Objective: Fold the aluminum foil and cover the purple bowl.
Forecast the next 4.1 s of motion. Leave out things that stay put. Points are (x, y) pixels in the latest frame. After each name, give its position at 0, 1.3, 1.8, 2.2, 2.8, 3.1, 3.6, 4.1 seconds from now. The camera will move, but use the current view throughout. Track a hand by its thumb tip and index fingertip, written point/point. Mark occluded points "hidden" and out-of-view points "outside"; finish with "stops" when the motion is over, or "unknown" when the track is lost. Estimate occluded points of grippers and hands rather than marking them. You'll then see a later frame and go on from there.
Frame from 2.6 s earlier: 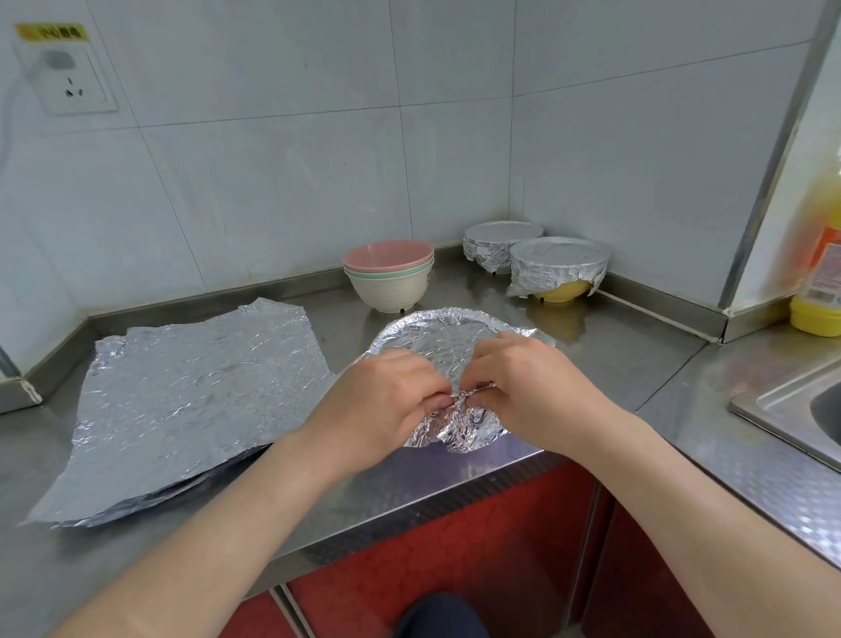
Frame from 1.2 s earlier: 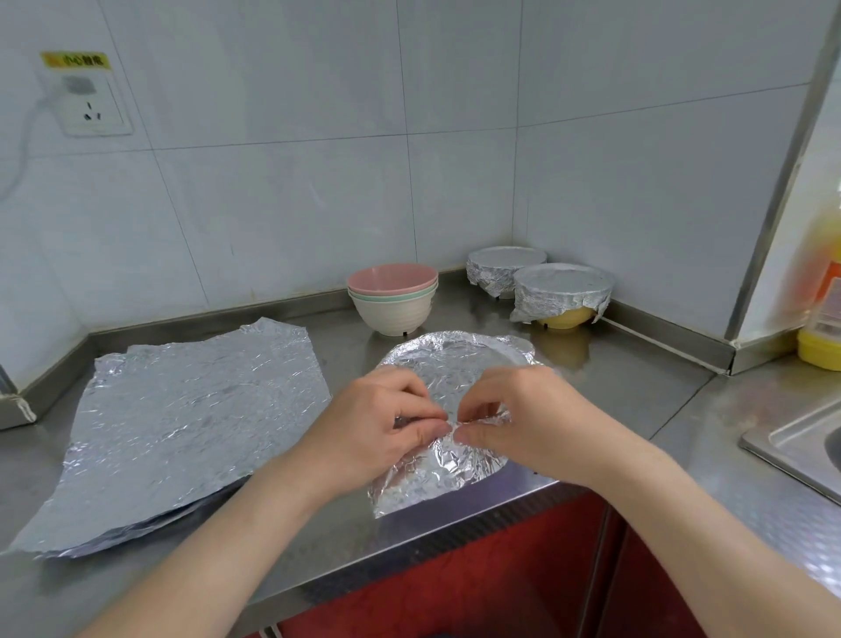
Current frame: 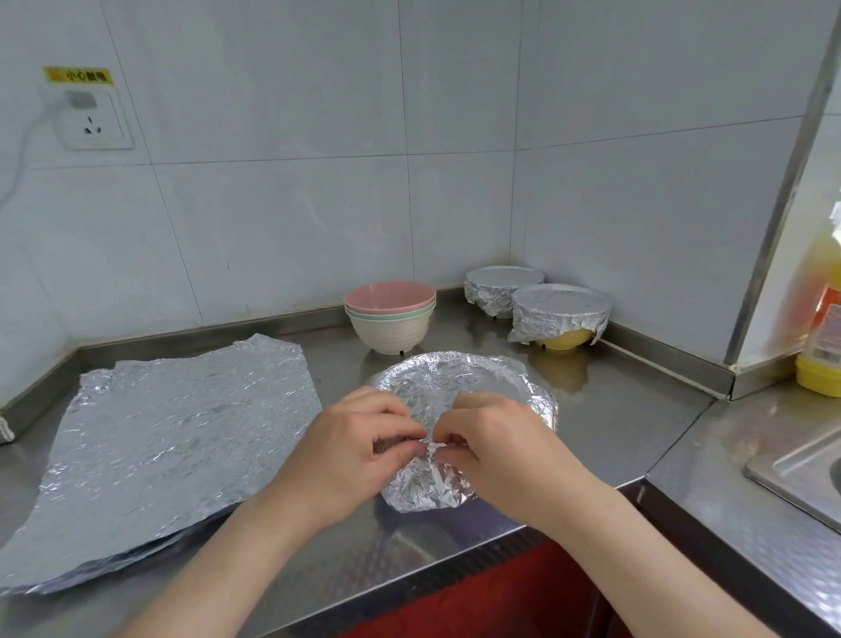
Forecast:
purple bowl: (460, 442) (451, 442) (449, 442) (462, 462) (476, 450) (488, 445) (474, 443) (480, 437)
crimped aluminum foil sheet: (457, 405) (453, 404) (450, 407) (463, 413) (474, 407) (484, 411) (473, 409) (477, 402)
left hand: (432, 444)/(432, 435) (458, 446)/(458, 434) (454, 436)/(447, 442) (464, 446)/(464, 437) (493, 437)/(491, 436) (469, 443)/(471, 435) (510, 446)/(499, 447) (540, 430)/(534, 424)
right hand: (429, 449)/(432, 446) (470, 443)/(468, 445) (472, 464)/(469, 452) (511, 434)/(501, 428) (512, 441)/(507, 442) (556, 420)/(545, 415) (527, 438)/(523, 436) (532, 436)/(531, 392)

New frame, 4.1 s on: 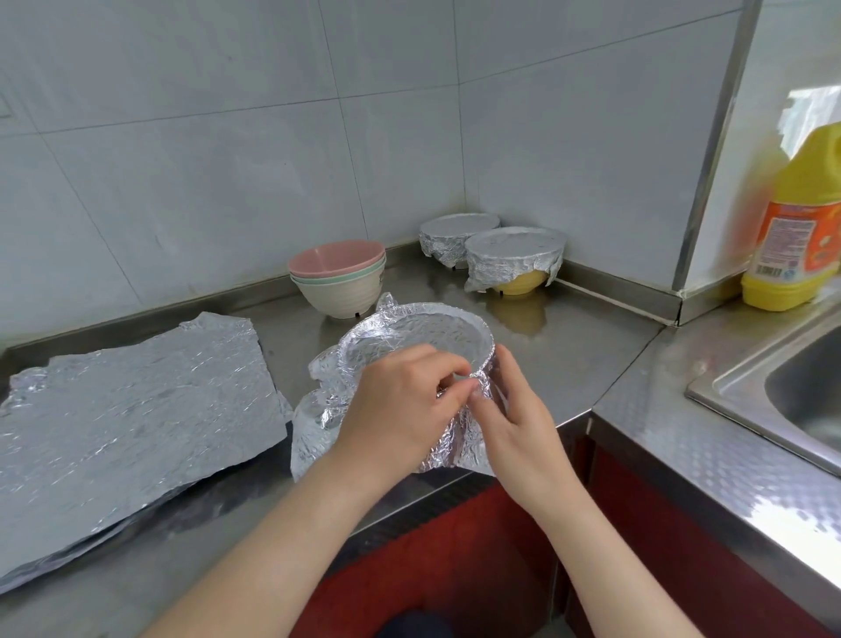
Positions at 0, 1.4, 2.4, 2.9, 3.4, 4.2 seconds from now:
crimped aluminum foil sheet: (413, 358) (393, 362) (399, 364) (406, 372) (419, 371) (417, 380)
left hand: (475, 378)/(471, 373) (462, 375)/(457, 380) (406, 387)/(416, 372) (383, 368)/(398, 342) (373, 352)/(388, 320) (350, 338)/(385, 312)
right hand: (471, 385)/(468, 341) (465, 373)/(446, 355) (461, 343)/(486, 323) (481, 342)/(483, 333) (486, 332)/(476, 308) (453, 319)/(441, 323)

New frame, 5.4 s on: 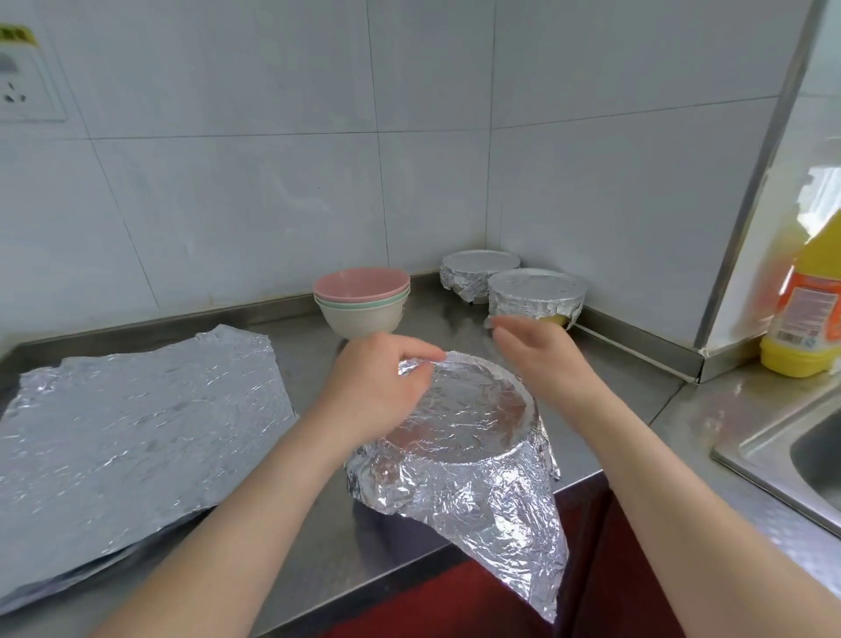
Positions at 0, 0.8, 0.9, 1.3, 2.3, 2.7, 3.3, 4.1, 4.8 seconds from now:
purple bowl: (449, 441) (452, 455) (452, 453) (448, 450) (442, 442) (442, 435) (438, 430) (440, 442) (437, 452)
crimped aluminum foil sheet: (451, 418) (447, 410) (448, 407) (444, 402) (438, 399) (442, 394) (439, 387) (442, 412) (439, 419)
left hand: (430, 360)/(449, 351) (504, 446)/(503, 440) (507, 443)/(507, 434) (507, 435)/(510, 429) (508, 432)/(504, 412) (490, 406)/(481, 377) (487, 385)/(467, 402) (361, 365)/(378, 353) (401, 371)/(408, 348)
right hand: (497, 331)/(488, 319) (523, 439)/(498, 413) (524, 432)/(496, 418) (512, 447)/(497, 422) (513, 439)/(540, 401) (517, 378)/(527, 363) (494, 395)/(490, 392) (499, 372)/(495, 391) (494, 369)/(496, 400)

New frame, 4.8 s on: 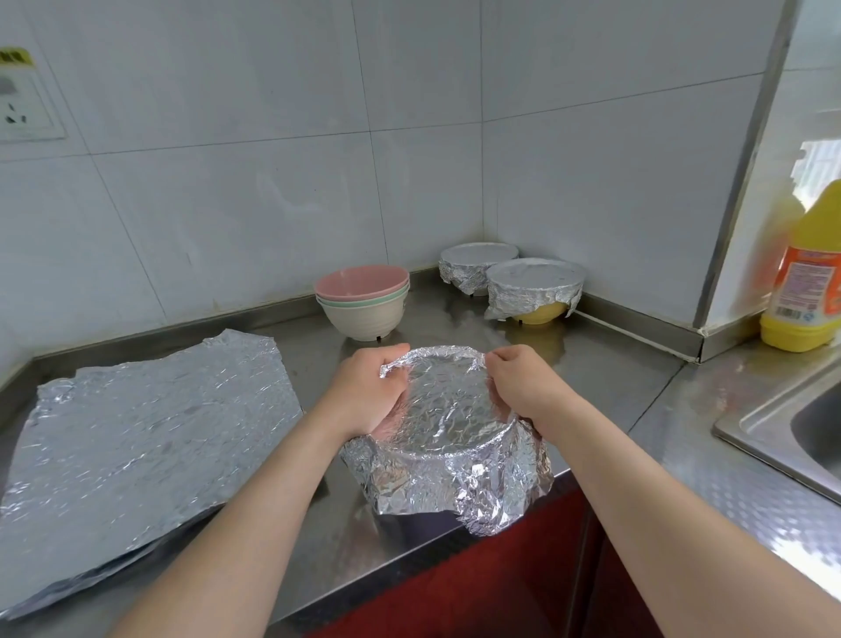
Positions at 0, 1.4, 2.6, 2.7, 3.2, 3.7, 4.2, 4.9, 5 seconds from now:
purple bowl: (442, 441) (426, 455) (403, 445) (404, 444) (408, 438) (413, 437) (420, 440) (424, 447) (419, 452)
crimped aluminum foil sheet: (442, 409) (428, 425) (401, 402) (402, 400) (406, 395) (412, 400) (421, 399) (423, 406) (419, 409)
left hand: (402, 364)/(409, 342) (400, 362)/(401, 383) (477, 430)/(460, 431) (476, 431)/(461, 434) (479, 425)/(463, 441) (370, 364)/(375, 344) (363, 375)/(358, 349) (355, 368)/(358, 345) (372, 373)/(384, 352)
right hand: (493, 358)/(495, 387) (439, 352)/(434, 364) (483, 428)/(455, 380) (478, 426)/(440, 382) (484, 384)/(476, 369) (484, 369)/(489, 356) (482, 363)/(476, 353) (475, 338)/(476, 328) (494, 370)/(499, 337)

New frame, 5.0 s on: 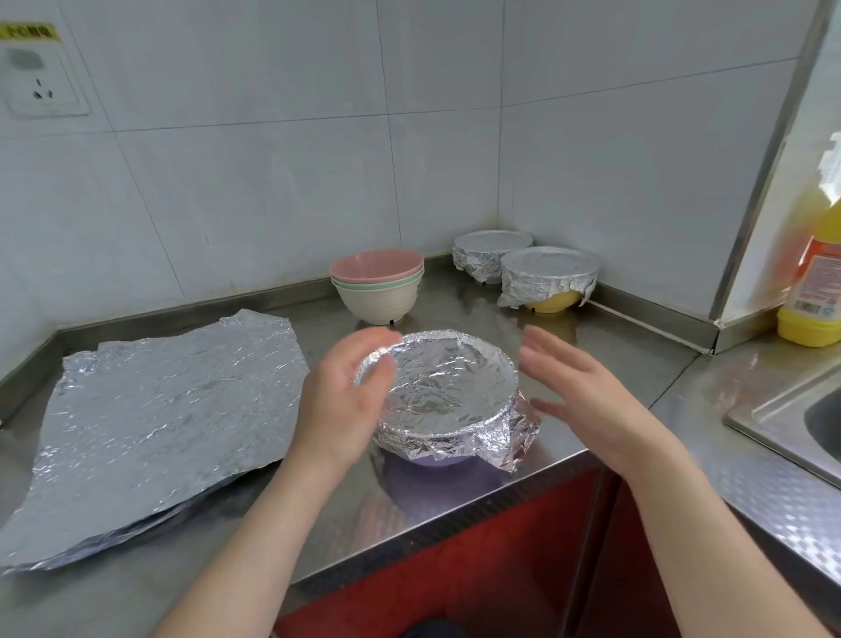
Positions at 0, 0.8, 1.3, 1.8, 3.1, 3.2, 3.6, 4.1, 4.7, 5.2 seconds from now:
purple bowl: (436, 429) (442, 426) (450, 425) (448, 420) (463, 432) (456, 430) (457, 431) (458, 435) (450, 435) (451, 430)
crimped aluminum foil sheet: (438, 388) (442, 383) (454, 381) (451, 379) (464, 394) (457, 393) (458, 394) (458, 399) (450, 390) (452, 388)
left hand: (393, 351)/(404, 331) (501, 412)/(491, 426) (438, 347)/(442, 345) (414, 347)/(416, 336) (407, 346)/(418, 324) (412, 352)/(426, 358) (406, 360)/(429, 344) (425, 346)/(445, 335) (384, 385)/(360, 343) (386, 358)/(392, 341)
right hand: (512, 352)/(517, 321) (518, 412)/(484, 387) (545, 377)/(551, 363) (519, 379)/(499, 354) (520, 347)/(507, 352) (513, 356)/(499, 351) (511, 352)/(497, 345) (504, 359)/(477, 362) (524, 368)/(528, 349) (515, 366)/(512, 349)

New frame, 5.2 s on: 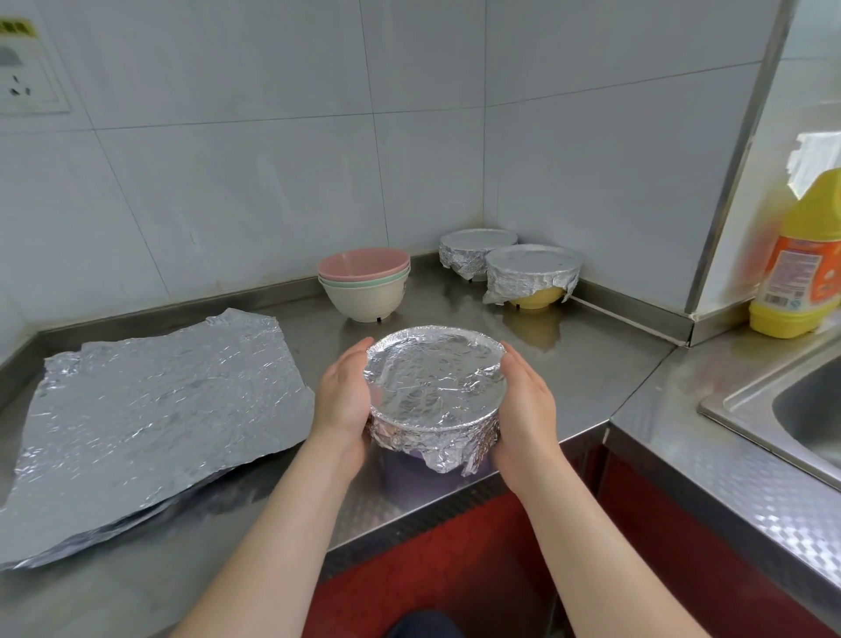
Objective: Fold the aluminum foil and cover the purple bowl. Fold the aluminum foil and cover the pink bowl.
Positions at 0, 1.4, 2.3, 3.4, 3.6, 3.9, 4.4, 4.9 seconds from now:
purple bowl: (435, 421) (459, 418) (576, 358) (597, 332) (611, 326) stops
crimped aluminum foil sheet: (435, 380) (459, 377) (574, 327) (597, 302) (611, 295) stops
flat aluminum foil sheet: (158, 416) (158, 416) (158, 416) (158, 416) (158, 416) (158, 416) (145, 411) (266, 406)
left hand: (370, 352)/(376, 336) (400, 351)/(406, 342) (554, 305)/(545, 302) (583, 320)/(574, 288) (527, 304)/(543, 294) (405, 359)/(420, 347) (208, 455)/(214, 468) (237, 492)/(266, 466)
right hand: (495, 357)/(494, 342) (528, 344)/(506, 355) (667, 304)/(653, 302) (671, 261)/(670, 247) (578, 282)/(564, 276) (443, 357)/(432, 362) (298, 444)/(262, 415) (364, 338)/(345, 329)

